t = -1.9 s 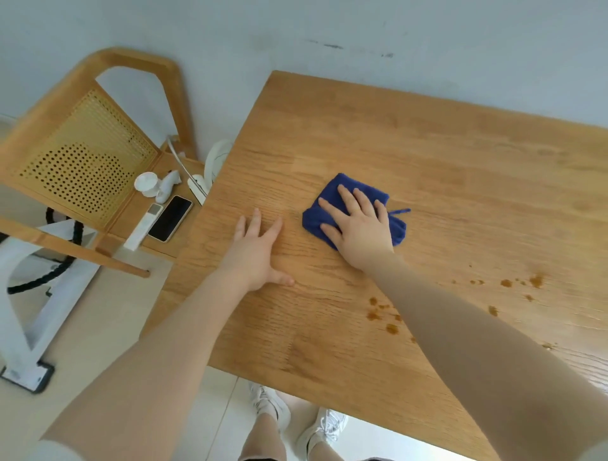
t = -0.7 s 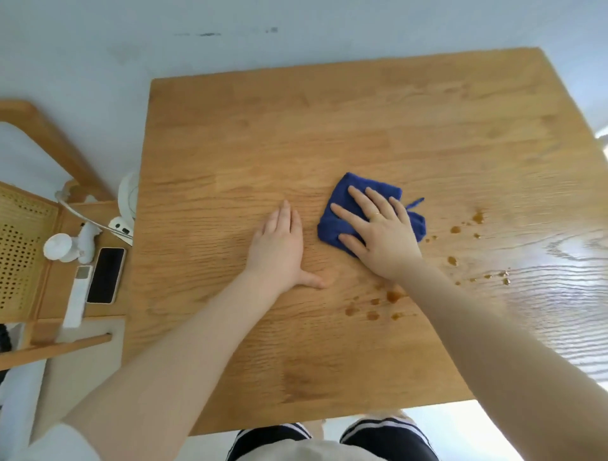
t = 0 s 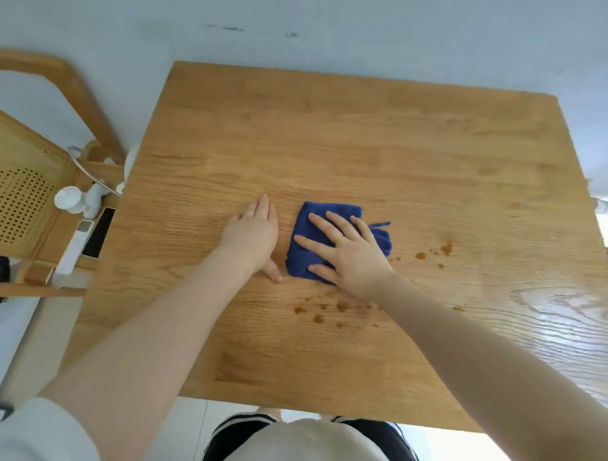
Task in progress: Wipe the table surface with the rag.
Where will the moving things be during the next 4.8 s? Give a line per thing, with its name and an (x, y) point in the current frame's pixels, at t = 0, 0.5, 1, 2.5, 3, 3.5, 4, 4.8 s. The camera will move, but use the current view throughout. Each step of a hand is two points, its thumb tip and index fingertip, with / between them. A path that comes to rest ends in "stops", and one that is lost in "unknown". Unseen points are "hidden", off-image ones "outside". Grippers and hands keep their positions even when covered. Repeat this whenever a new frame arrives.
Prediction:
blue rag: (333, 242) (357, 239) (390, 247) (435, 226) (440, 208) (464, 210) (479, 224) (497, 239)
left hand: (284, 281)/(271, 196) (285, 271)/(290, 207) (355, 277)/(342, 213) (380, 301)/(339, 220) (379, 300)/(346, 219) (395, 294)/(414, 233) (459, 314)/(431, 237) (460, 315)/(431, 237)
right hand: (311, 265)/(302, 241) (335, 262)/(319, 237) (369, 269)/(352, 242) (409, 231)/(406, 206) (413, 213)/(412, 187) (438, 217)/(431, 193) (459, 240)/(441, 215) (473, 248)/(462, 222)

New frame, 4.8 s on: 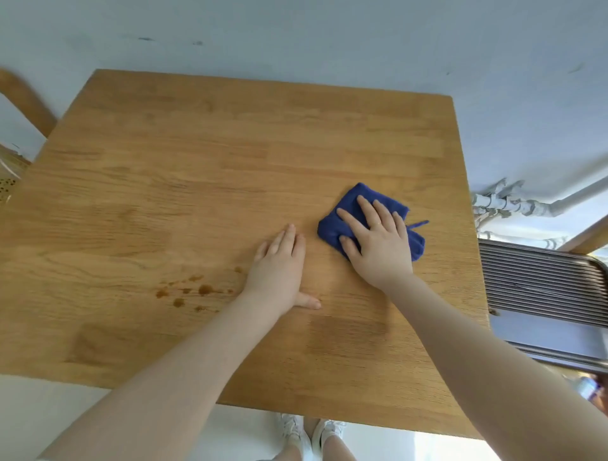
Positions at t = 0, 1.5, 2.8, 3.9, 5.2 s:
blue rag: (369, 226) (406, 211) (454, 234) (427, 318) (370, 332)
left hand: (325, 300)/(302, 224) (325, 300)/(304, 230) (419, 315)/(387, 232) (364, 378)/(337, 294) (323, 383)/(312, 310)
right hand: (342, 234)/(341, 211) (380, 221)/(374, 197) (443, 252)/(427, 226) (401, 344)/(386, 306) (344, 357)/(333, 321)

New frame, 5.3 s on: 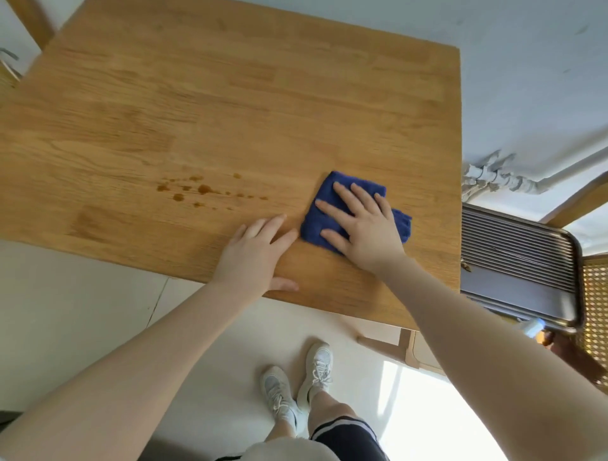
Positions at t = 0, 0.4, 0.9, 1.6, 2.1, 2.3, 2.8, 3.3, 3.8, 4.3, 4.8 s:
blue rag: (351, 214) (338, 230) (323, 220) (291, 208) (262, 215) (274, 175) (257, 174) (237, 179) (222, 167) (202, 175) (188, 194)
left hand: (304, 281)/(300, 219) (269, 242)/(254, 192) (245, 250)/(182, 178) (243, 248)/(189, 184) (209, 236)/(190, 180) (205, 231)/(189, 180) (165, 235)/(146, 168) (168, 235)/(144, 161) (167, 235)/(143, 162) (168, 234)/(143, 161) (166, 235)/(132, 155)
right hand: (323, 229)/(320, 203) (312, 250)/(307, 225) (297, 240)/(291, 214) (260, 224)/(260, 197) (230, 231)/(235, 205) (241, 183)/(250, 158) (226, 179)/(233, 154) (201, 187)/(214, 163) (188, 179)/(195, 158) (172, 194)/(174, 176) (156, 218)/(156, 201)

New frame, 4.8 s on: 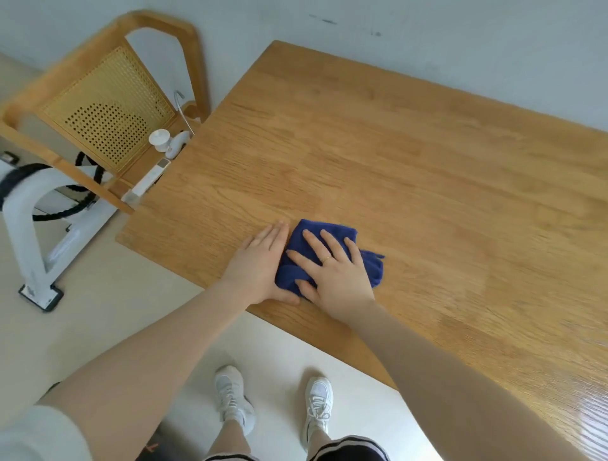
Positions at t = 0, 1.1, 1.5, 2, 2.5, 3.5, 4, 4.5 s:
blue rag: (327, 259) (259, 241) (241, 235) (241, 192) (222, 174) (209, 262) (205, 256) (298, 306)
left hand: (304, 298)/(287, 216) (204, 259)/(199, 188) (202, 259)/(198, 189) (189, 243)/(192, 181) (164, 248)/(168, 176) (149, 239)/(172, 209) (154, 266)/(180, 218) (215, 312)/(242, 247)
right hand: (298, 279)/(294, 257) (229, 253)/(235, 231) (209, 247)/(220, 225) (210, 203)/(215, 182) (192, 186)/(195, 163) (184, 264)/(205, 244) (181, 252)/(210, 240) (284, 298)/(305, 282)

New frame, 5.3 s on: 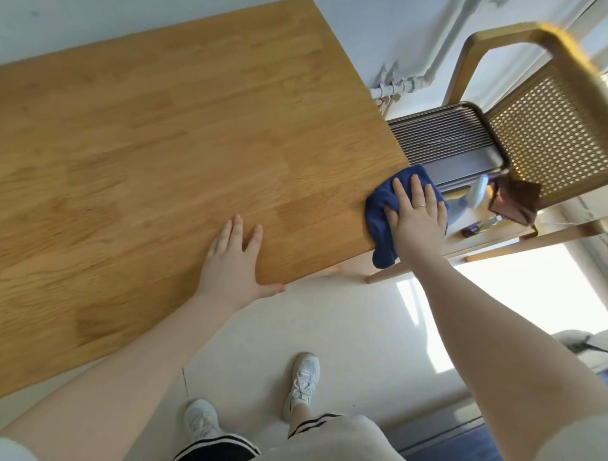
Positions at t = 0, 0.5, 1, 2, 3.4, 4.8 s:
blue rag: (402, 211) (301, 256) outside outside outside outside
left hand: (289, 281)/(259, 216) (253, 289)/(224, 225) outside outside outside outside
right hand: (389, 204)/(396, 181) (282, 265)/(282, 250) outside outside outside outside

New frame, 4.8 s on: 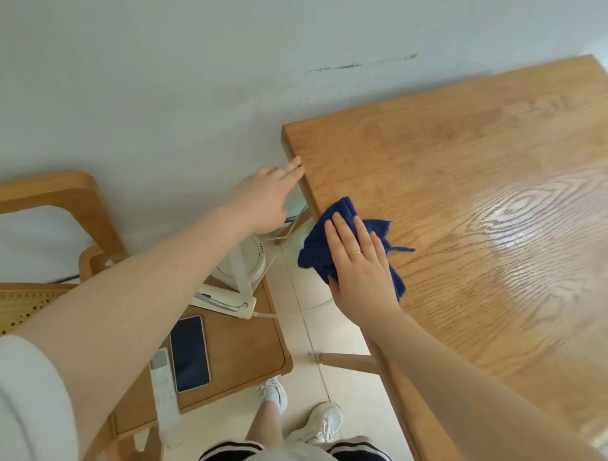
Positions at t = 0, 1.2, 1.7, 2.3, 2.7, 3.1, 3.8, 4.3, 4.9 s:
blue rag: (349, 250) (436, 442) (440, 449) outside (524, 438) (527, 441) (581, 388) (591, 370) outside
left hand: (277, 200)/(305, 159) (369, 367)/(408, 336) (370, 390)/(406, 350) (434, 414)/(445, 367) (488, 430)/(511, 384) outside/(551, 382) outside/(550, 378) outside outside
right hand: (334, 273)/(333, 225) outside/(429, 422) outside/(435, 427) outside (538, 419)/(600, 444) (532, 425)/(590, 436) (594, 375)/outside outside outside

